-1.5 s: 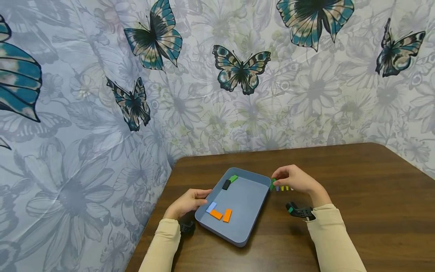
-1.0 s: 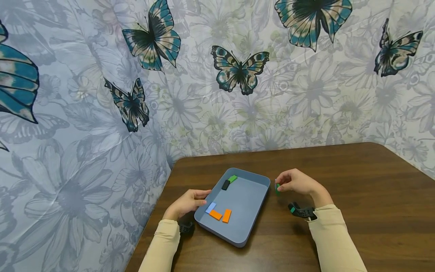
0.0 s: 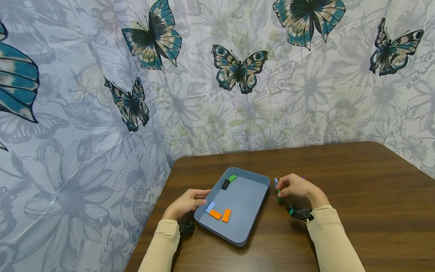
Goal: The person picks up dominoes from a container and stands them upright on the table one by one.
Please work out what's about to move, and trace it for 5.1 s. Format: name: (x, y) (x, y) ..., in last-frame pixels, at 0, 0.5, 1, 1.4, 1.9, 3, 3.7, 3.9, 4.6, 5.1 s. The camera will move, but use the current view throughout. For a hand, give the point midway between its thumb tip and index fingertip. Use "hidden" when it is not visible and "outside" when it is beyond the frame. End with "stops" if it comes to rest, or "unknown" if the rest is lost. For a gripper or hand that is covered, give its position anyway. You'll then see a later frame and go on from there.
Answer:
black domino: (225, 184) (225, 184) (225, 184) (225, 184) (225, 184) (223, 182) (222, 184) (222, 185) (220, 182) (226, 176)
right hand: (278, 195) (277, 195) (278, 187) (257, 174) (227, 174) (224, 185) (223, 184) (221, 184) (220, 181) (226, 174)

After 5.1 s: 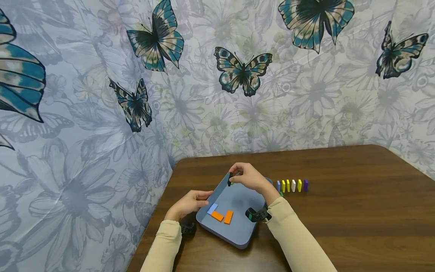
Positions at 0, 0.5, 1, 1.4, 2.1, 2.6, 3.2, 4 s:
black domino: (230, 180) (247, 178) (269, 177) (283, 179) (288, 190) (287, 194) stops
right hand: (229, 178) (246, 175) (271, 175) (285, 178) (289, 190) (288, 193) stops

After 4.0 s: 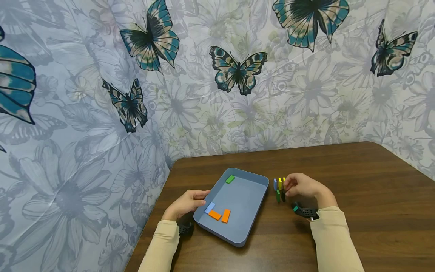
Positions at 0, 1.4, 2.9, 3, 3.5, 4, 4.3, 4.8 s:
green domino: (230, 179) (230, 179) (227, 186) stops
right hand: (287, 193) (232, 172) (230, 186) (230, 187) (231, 189) (230, 192) (232, 191) (229, 189)

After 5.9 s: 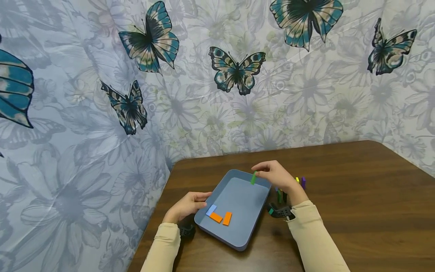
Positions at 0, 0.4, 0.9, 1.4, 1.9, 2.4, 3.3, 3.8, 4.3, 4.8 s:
green domino: (254, 178) (264, 177) (277, 178) (287, 181) (289, 186) (289, 192) stops
right hand: (254, 172) (265, 173) (278, 175) (287, 178) (289, 184) (289, 189) (290, 192) (290, 191) (289, 181) (255, 178)

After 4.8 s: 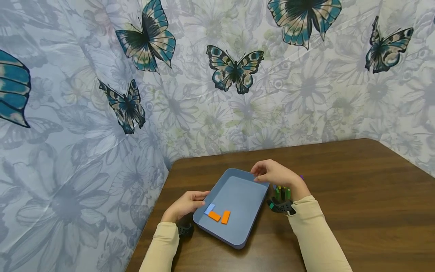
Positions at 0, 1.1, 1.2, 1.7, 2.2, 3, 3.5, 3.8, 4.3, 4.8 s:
orange domino: (226, 217) (226, 217) (226, 217) (226, 217) (226, 216) (227, 210) (229, 199) (236, 194) (256, 182) (269, 179)
right hand: (253, 178) (226, 212) (226, 213) (226, 217) (228, 216) (230, 210) (231, 198) (235, 190) (256, 179) (268, 176)

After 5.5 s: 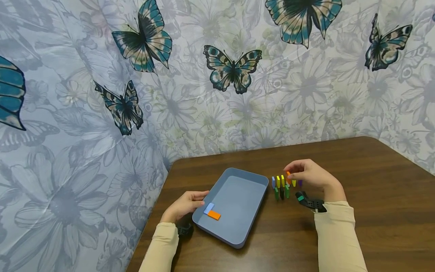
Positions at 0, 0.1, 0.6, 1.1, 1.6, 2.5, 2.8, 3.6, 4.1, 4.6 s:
orange domino: (289, 178) (291, 179) (293, 184) (292, 189) (291, 191) stops
right hand: (288, 176) (290, 176) (291, 182) (292, 187) (291, 191) (292, 190) (293, 188) (239, 188) (212, 201) (213, 214)

